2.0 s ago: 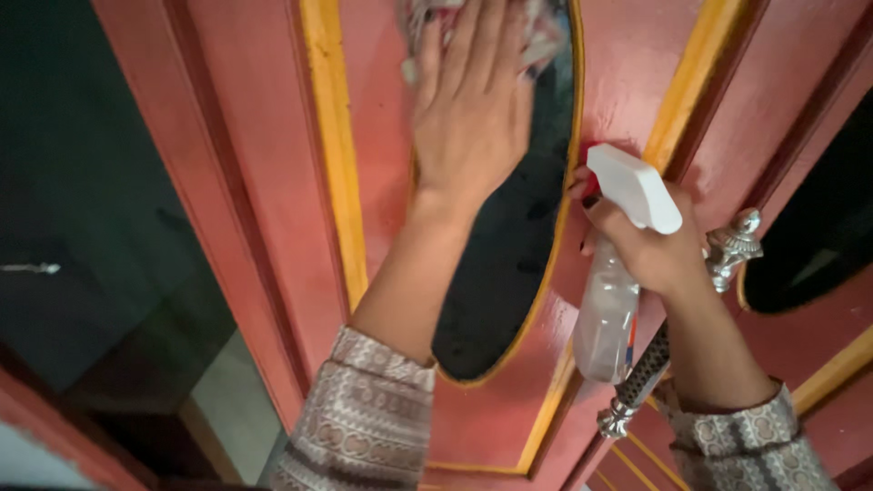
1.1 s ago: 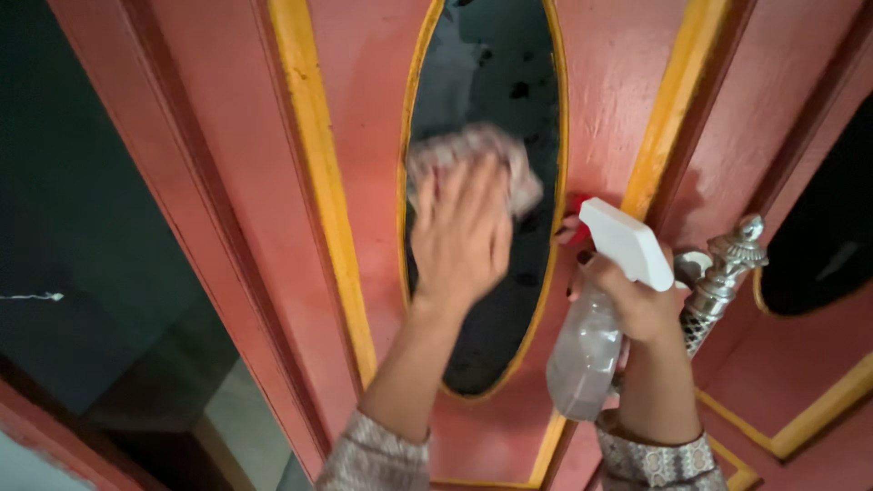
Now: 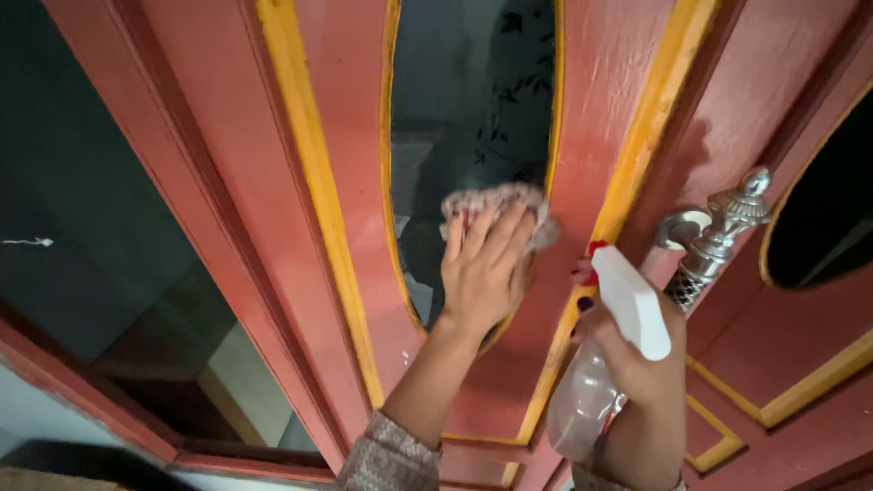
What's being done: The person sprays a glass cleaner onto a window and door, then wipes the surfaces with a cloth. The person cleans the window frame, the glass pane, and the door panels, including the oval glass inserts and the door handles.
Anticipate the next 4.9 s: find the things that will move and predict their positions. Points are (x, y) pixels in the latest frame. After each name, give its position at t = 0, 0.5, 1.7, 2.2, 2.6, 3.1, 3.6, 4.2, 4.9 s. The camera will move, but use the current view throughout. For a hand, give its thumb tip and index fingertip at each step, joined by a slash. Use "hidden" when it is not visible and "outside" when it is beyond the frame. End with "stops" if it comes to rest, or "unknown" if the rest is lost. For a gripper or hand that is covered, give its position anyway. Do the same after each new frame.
red and white checked cloth: (499, 214) (503, 208) (483, 313) (498, 279) (489, 301) (529, 112) (536, 58) (427, 244) (460, 321)
clear spray bottle with white trigger head: (600, 357) (598, 389) (569, 385) (583, 396) (583, 395) (581, 400) (587, 404) (568, 410) (557, 415)
left hand: (522, 249)/(528, 217) (527, 244)/(532, 211) (503, 339)/(505, 314) (519, 308)/(525, 283) (507, 324)/(512, 301) (555, 158)/(561, 110) (527, 68)/(520, 34) (454, 285)/(439, 248) (479, 346)/(475, 322)
right hand: (595, 318)/(594, 265) (589, 354)/(583, 302) (554, 336)/(556, 298) (570, 347)/(575, 312) (570, 351)/(572, 319) (573, 354)/(573, 311) (577, 369)/(577, 319) (558, 369)/(556, 329) (544, 378)/(547, 361)

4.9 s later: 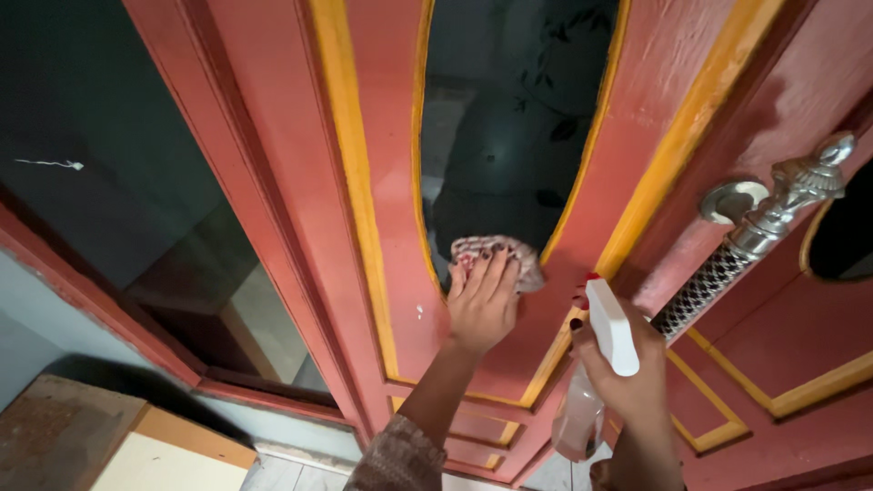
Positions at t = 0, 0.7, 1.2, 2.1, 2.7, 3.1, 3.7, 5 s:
red and white checked cloth: (495, 261) (471, 310) (447, 275) (440, 206) (459, 286) (451, 146) (487, 210) (432, 253)
clear spray bottle with white trigger head: (591, 371) (592, 379) (583, 380) (563, 383) (573, 374) (570, 375) (569, 368) (546, 365)
left hand: (512, 288)/(512, 263) (481, 339)/(490, 315) (466, 302)/(456, 275) (467, 244)/(453, 206) (481, 311)/(471, 283) (478, 184)/(466, 138) (510, 244)/(503, 211) (458, 279)/(439, 243)
right hand: (582, 332)/(588, 315) (582, 337)/(594, 305) (570, 343)/(577, 304) (553, 347)/(560, 305) (563, 341)/(569, 299) (566, 339)/(573, 297) (562, 335)/(570, 293) (532, 337)/(539, 294)

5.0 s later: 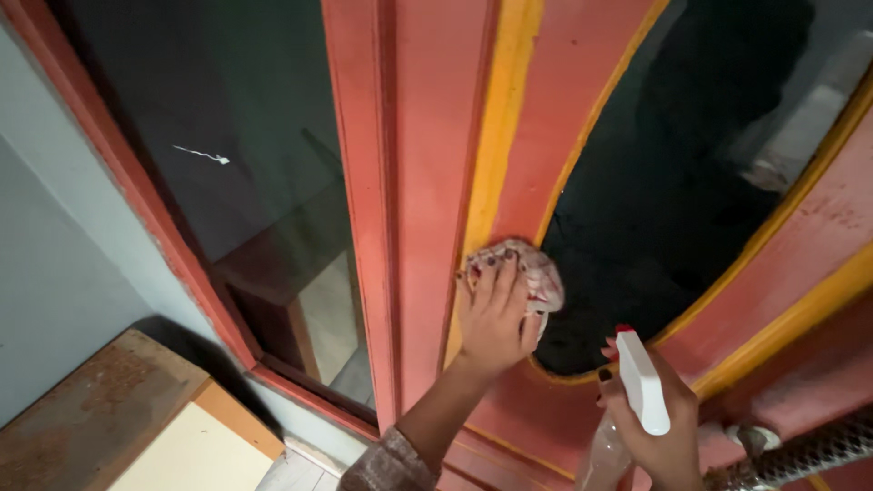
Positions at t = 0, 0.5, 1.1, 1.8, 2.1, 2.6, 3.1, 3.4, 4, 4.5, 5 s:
red and white checked cloth: (514, 276) (588, 71) (550, 286) (626, 139) (645, 218) (790, 337) (821, 334) (764, 326) (785, 306) (871, 354) (801, 333)
clear spray bottle with white trigger head: (622, 416) (629, 431) (630, 420) (644, 428) (670, 436) outside outside (799, 449) (801, 471) outside outside
left hand: (537, 307)/(523, 267) (618, 119)/(609, 51) (571, 323)/(561, 284) (657, 194)/(646, 134) (653, 259)/(667, 224) (782, 382)/(811, 351) (811, 398)/(860, 371) (769, 376)/(811, 346) (781, 356)/(834, 327) (855, 393)/outside (809, 388)/(855, 362)
right hand: (610, 383)/(623, 338) (614, 387)/(629, 345) (615, 387)/(629, 346) (641, 393)/(648, 349) (665, 401)/(681, 356) outside/(767, 457) (845, 447)/outside (820, 419)/(865, 366) (813, 431)/(834, 374) (827, 466)/(864, 413) outside

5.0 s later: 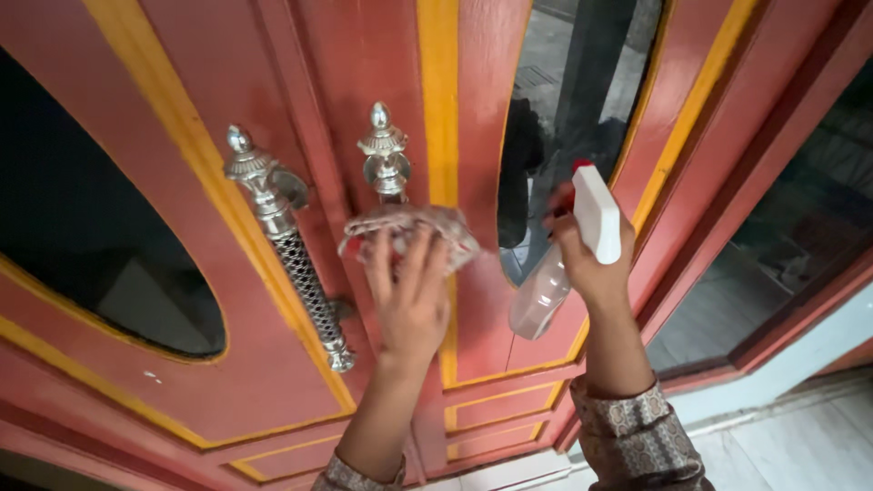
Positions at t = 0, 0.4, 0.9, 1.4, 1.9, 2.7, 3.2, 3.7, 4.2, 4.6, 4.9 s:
red and white checked cloth: (408, 237) (476, 241) (483, 116) (488, 139) (481, 96) (487, 126) (484, 133) (491, 133) (490, 135) (481, 141) (477, 142)
clear spray bottle with white trigger head: (563, 259) (580, 261) (610, 262) (605, 254) (573, 270) (542, 256) (529, 244) (534, 244) (532, 239) (525, 242) (522, 243)
red door with oval glass and silver handle: (552, 198) (552, 198) (529, 204) (514, 198) (531, 182) (548, 161) (533, 158) (520, 169) (524, 174) (514, 182) (517, 182)
left hand: (436, 271)/(439, 239) (492, 267)/(498, 240) (518, 157)/(502, 113) (518, 174)/(511, 137) (498, 137)/(505, 92) (492, 159)/(490, 120) (393, 156)/(360, 113) (391, 165)/(332, 123) (400, 179)/(361, 153) (374, 189)/(348, 167) (382, 184)/(341, 166)
right hand: (563, 220)/(562, 193) (579, 222)/(575, 191) (594, 223)/(591, 187) (590, 223)/(583, 186) (554, 245)/(543, 209) (532, 220)/(506, 184) (522, 198)/(515, 177) (525, 202)/(529, 161) (519, 194)/(518, 163) (511, 197)/(505, 171) (507, 197)/(502, 167)

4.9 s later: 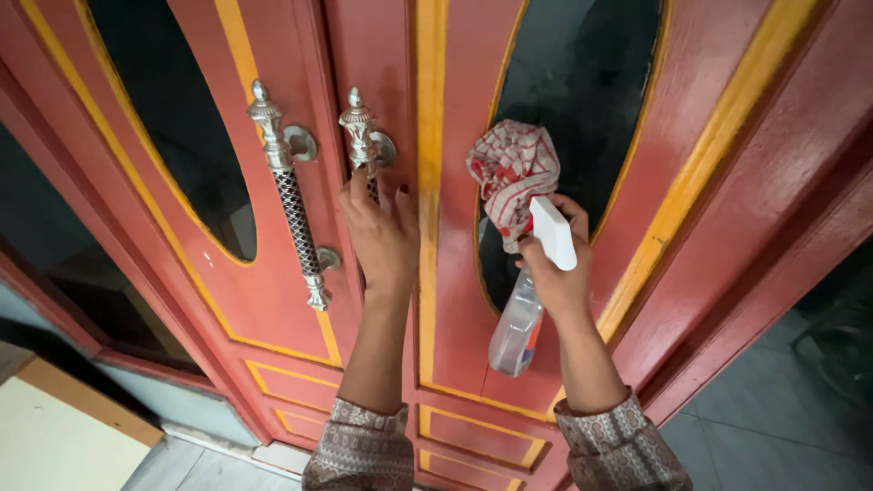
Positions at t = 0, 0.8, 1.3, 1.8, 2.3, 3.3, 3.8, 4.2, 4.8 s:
red and white checked cloth: (514, 173) (505, 151) (516, 120) (556, 130) (569, 124) (563, 107) (563, 25) (580, 99) (587, 78)
clear spray bottle with white trigger head: (529, 289) (502, 269) (480, 235) (469, 232) (455, 219) (442, 218) (431, 213) (436, 218) (442, 234)
left hand: (402, 189)/(361, 163) (460, 249)/(433, 211) (467, 289)/(447, 238) (447, 274)/(439, 237) (443, 262)/(427, 228) (436, 261)/(418, 223) (419, 257)/(405, 223) (418, 262)/(405, 227) (422, 279)/(414, 241)
right hand: (527, 237)/(535, 206) (515, 223)/(529, 191) (494, 179)/(526, 162) (519, 208)/(581, 158) (555, 148)/(571, 86) (566, 117)/(551, 91) (601, 25)/outside (578, 126)/(584, 78) (583, 98)/(582, 46)

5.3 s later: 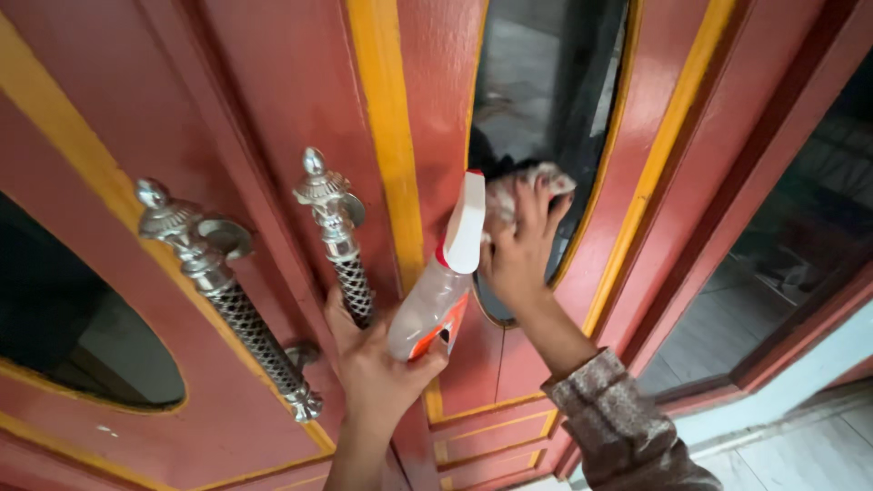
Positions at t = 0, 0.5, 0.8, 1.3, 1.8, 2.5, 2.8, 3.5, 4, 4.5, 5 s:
red and white checked cloth: (525, 195) (517, 290) (539, 216) (555, 231) (524, 306) (542, 314) (537, 327) (595, 219) (629, 75) outside (584, 59)
clear spray bottle with white trigger head: (442, 280) (435, 288) (432, 306) (431, 310) (444, 305) (434, 315) (439, 315) (426, 314) (427, 313) (421, 312) (419, 313)
left hand: (432, 339)/(410, 302) (434, 351)/(404, 310) (427, 364)/(405, 325) (428, 369)/(402, 328) (436, 364)/(419, 323) (424, 374)/(408, 332) (429, 375)/(412, 330) (426, 372)/(400, 332) (427, 369)/(396, 331) (431, 367)/(395, 331) (434, 368)/(398, 332)
right hand: (482, 231)/(488, 210) (505, 305)/(502, 294) (518, 229)/(529, 208) (546, 244)/(549, 224) (498, 325)/(511, 305) (530, 321)/(524, 311) (529, 337)/(528, 321) (587, 227)/(594, 196) (635, 89)/(644, 38) outside (570, 83)/(583, 28)

